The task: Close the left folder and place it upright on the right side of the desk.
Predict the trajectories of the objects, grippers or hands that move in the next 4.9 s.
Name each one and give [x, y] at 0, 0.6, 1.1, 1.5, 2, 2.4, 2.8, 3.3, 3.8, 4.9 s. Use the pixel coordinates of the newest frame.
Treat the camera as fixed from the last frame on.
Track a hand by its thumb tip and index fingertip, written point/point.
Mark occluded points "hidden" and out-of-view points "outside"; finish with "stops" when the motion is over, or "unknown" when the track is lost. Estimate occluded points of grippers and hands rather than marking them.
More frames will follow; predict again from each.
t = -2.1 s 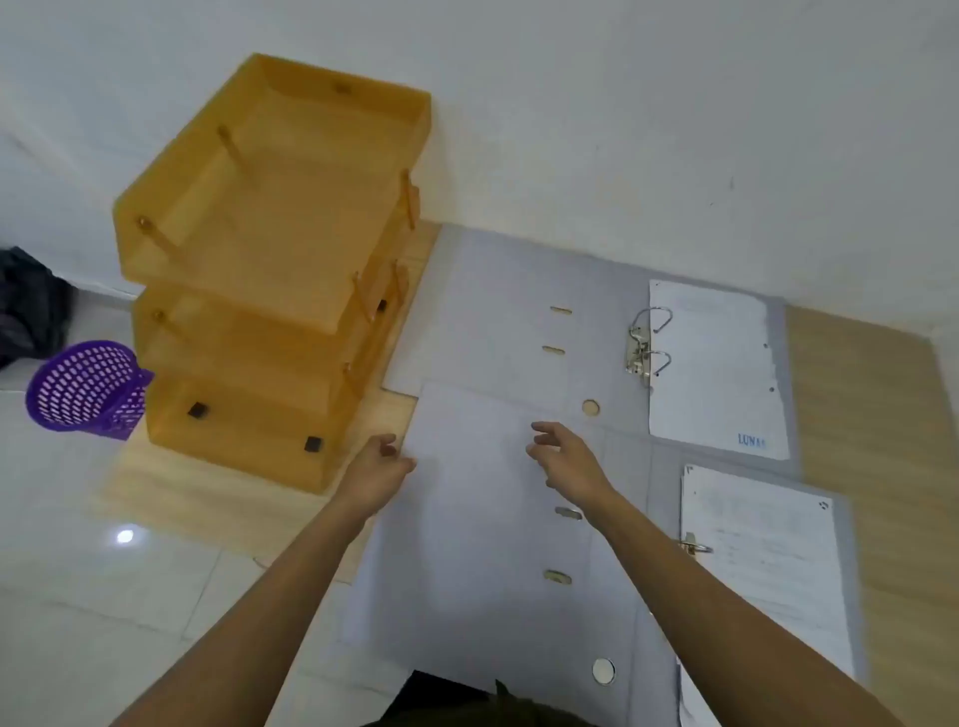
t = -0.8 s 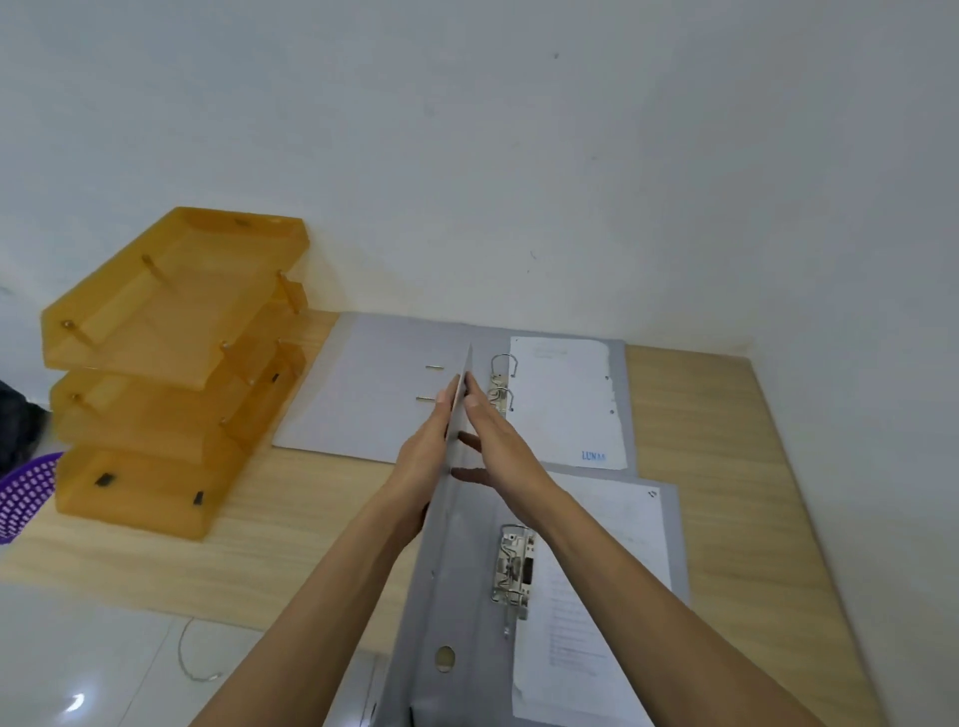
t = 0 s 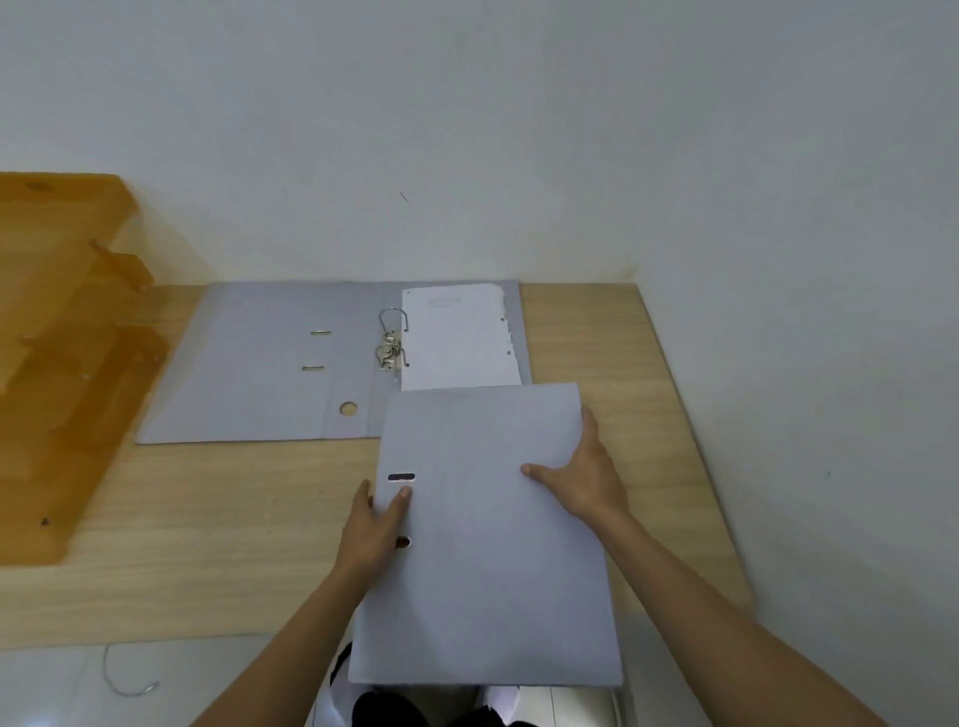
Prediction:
grey lever arch binder: [487, 532] [495, 536] [511, 540] [546, 504] [587, 373] [642, 342] [665, 332] [674, 305] [675, 285] [683, 304]
left hand: [408, 489]/[383, 481] [424, 498]/[403, 479] [452, 499]/[429, 494] [519, 405]/[546, 438] [609, 371]/[595, 317] [655, 391]/[623, 305] [673, 391]/[645, 313] [698, 360]/[657, 289] [714, 338]/[672, 275] [495, 394]/[499, 389]
right hand: [519, 465]/[585, 410] [514, 489]/[564, 450] [485, 503]/[539, 459] [569, 422]/[579, 426] [633, 278]/[589, 269] [715, 305]/[672, 292] [701, 359]/[707, 337] [729, 338]/[709, 347] [732, 319]/[704, 331] [559, 372]/[546, 377]

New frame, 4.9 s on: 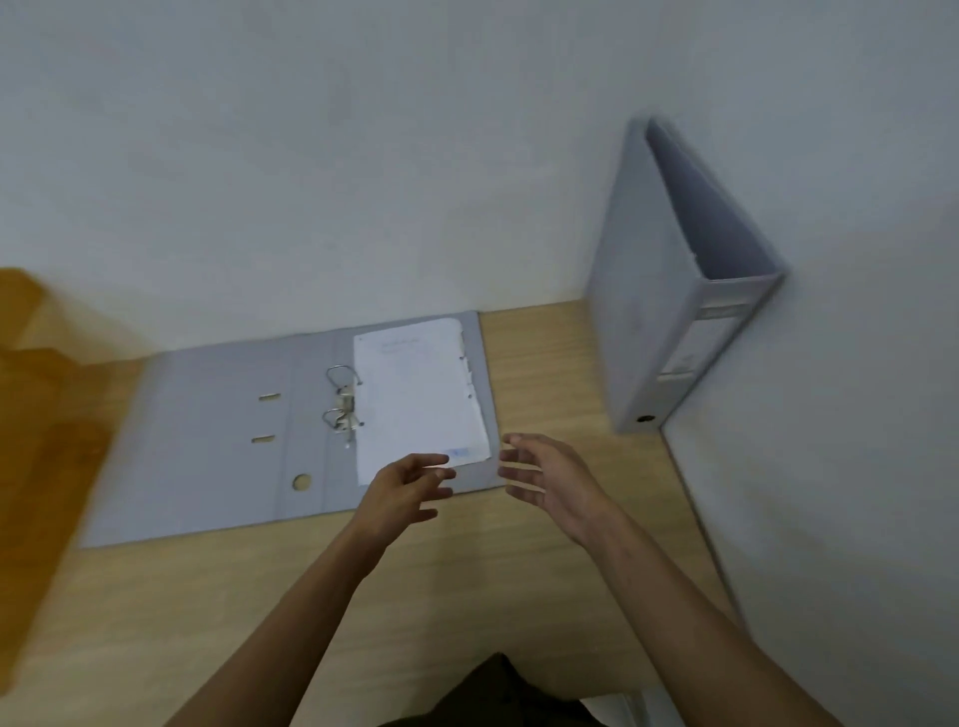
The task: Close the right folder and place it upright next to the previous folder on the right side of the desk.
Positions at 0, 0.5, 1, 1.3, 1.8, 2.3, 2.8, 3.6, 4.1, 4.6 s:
grey lever arch binder: [307, 420] [307, 420] [307, 420] [307, 420] [337, 462] [275, 473] [292, 469] [405, 456] [409, 458] [407, 442]
left hand: [440, 472]/[448, 460] [197, 527]/[214, 517] [144, 528]/[130, 501] [159, 517]/[125, 497] [158, 517]/[115, 519] [44, 466]/[56, 451] [147, 390]/[187, 363] [328, 480]/[308, 465] [342, 492]/[312, 469] [322, 416]/[381, 426]
right hand: [509, 439]/[498, 442] [298, 481]/[299, 485] [245, 512]/[266, 474] [262, 511]/[274, 477] [266, 534]/[288, 495] [157, 482]/[195, 459] [121, 352]/[167, 338] [433, 469]/[458, 412] [420, 490]/[444, 446] [406, 422]/[432, 405]

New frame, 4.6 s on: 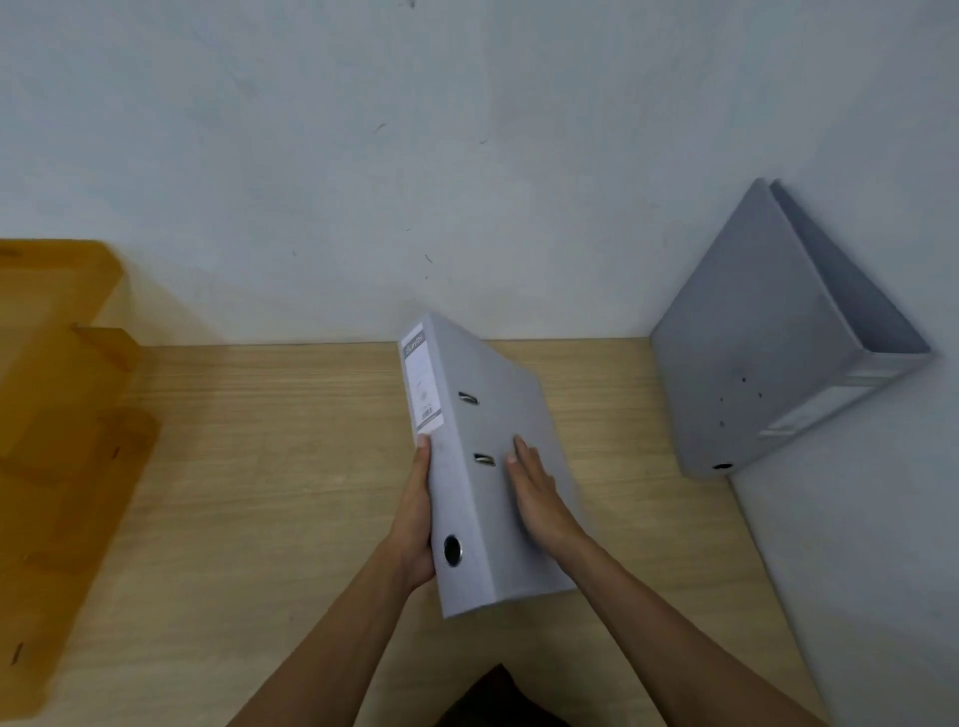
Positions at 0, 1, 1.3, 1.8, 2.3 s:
grey lever arch binder: [487, 468] [667, 419] [718, 399] [723, 365] [711, 347]
left hand: [434, 438]/[482, 452] [674, 513]/[638, 415] [721, 497]/[678, 389] [735, 459]/[687, 365] [720, 436]/[677, 358]
right hand: [511, 451]/[523, 433] [691, 489]/[699, 428] [748, 483]/[751, 445] [766, 437]/[770, 437] [745, 421]/[760, 431]

